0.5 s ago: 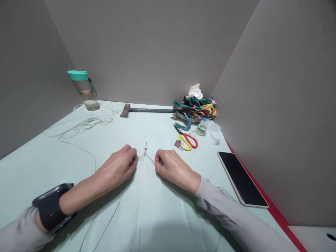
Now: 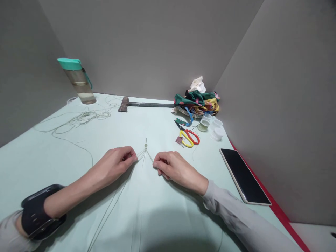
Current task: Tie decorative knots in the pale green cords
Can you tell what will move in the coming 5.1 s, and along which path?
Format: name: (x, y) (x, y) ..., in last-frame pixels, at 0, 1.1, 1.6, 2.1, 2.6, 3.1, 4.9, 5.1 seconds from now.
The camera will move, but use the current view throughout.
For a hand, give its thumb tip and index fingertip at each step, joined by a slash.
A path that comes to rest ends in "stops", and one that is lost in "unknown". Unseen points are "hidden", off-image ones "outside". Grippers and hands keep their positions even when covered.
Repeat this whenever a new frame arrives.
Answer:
pale green knotting cords: (145, 156) (146, 156) (146, 164) (149, 169) (149, 170) (149, 171) (148, 171) (148, 167)
left hand: (140, 155)/(132, 162) (140, 155)/(134, 165) (147, 173)/(140, 190) unknown

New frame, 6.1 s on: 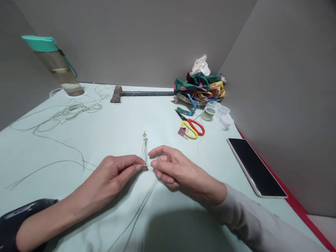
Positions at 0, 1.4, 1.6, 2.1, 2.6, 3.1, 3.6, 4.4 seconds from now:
pale green knotting cords: (145, 164) (146, 155) (146, 156) (147, 156) (147, 156) (146, 160) (146, 159) (144, 158)
left hand: (144, 164)/(144, 177) (137, 158)/(147, 162) (136, 160)/(148, 161) (142, 158)/(146, 167) (143, 156)/(147, 166) (143, 160)/(146, 170) (143, 158)/(145, 168) (141, 158)/(142, 168)
right hand: (150, 165)/(150, 162) (146, 157)/(148, 164) (149, 156)/(145, 162) (152, 155)/(150, 165) (156, 153)/(153, 158) (156, 191)/(150, 188) (161, 183)/(157, 188) (147, 159)/(144, 163)

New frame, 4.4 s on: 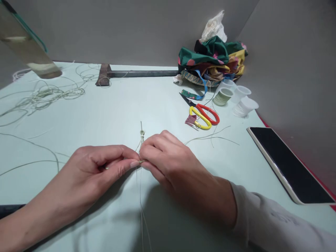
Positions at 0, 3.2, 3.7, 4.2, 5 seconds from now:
left hand: (136, 159)/(138, 172) (137, 168)/(135, 185) (82, 77)/(100, 93) (139, 163)/(140, 153) (136, 152)/(132, 168)
right hand: (144, 160)/(141, 166) (141, 163)/(141, 176) (139, 162)/(138, 171) (138, 155)/(138, 164) (139, 159)/(132, 162)

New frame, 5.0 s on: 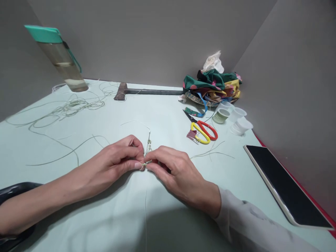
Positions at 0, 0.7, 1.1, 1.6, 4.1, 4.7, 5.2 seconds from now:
left hand: (145, 157)/(139, 171) (137, 157)/(142, 168) (144, 151)/(149, 151) (141, 154)/(141, 165) (114, 155)/(126, 151) (131, 150)/(124, 160) (147, 120)/(145, 122)
right hand: (146, 164)/(141, 166) (149, 167)/(146, 175) (149, 167)/(146, 175) (149, 165)/(146, 172) (150, 165)/(148, 175) (149, 166)/(148, 176) (149, 167)/(149, 178)

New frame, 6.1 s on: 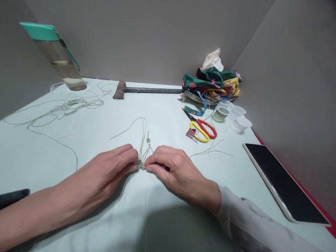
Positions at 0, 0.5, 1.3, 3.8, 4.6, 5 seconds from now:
pale green knotting cords: (142, 163) (143, 159) (147, 159) (149, 165) (149, 166) (148, 162)
left hand: (134, 159)/(127, 176) (133, 157)/(121, 171) (138, 129)/(131, 135) (146, 166)/(149, 180) (145, 170)/(146, 187) (142, 169)/(148, 188)
right hand: (146, 165)/(144, 172) (149, 162)/(146, 167) (151, 167)/(153, 180) (159, 162)/(152, 169) (143, 183)/(150, 186) (154, 183)/(149, 193)

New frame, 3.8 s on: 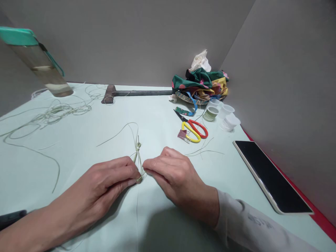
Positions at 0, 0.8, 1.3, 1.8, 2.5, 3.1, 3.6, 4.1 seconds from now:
pale green knotting cords: (139, 172) (140, 173) (138, 169) (135, 178) (136, 171) stops
left hand: (136, 174)/(140, 188) (135, 177)/(137, 195) (132, 177)/(138, 197) (137, 178)/(132, 195) (135, 174)/(131, 191) (135, 175)/(134, 188) (135, 170)/(134, 183) (139, 172)/(135, 187)
right hand: (150, 167)/(144, 176) (133, 192)/(141, 194) (145, 190)/(140, 201) (132, 138)/(139, 133) (140, 166)/(132, 169) (138, 169)/(133, 171) (146, 163)/(140, 170) (142, 170)/(139, 177)

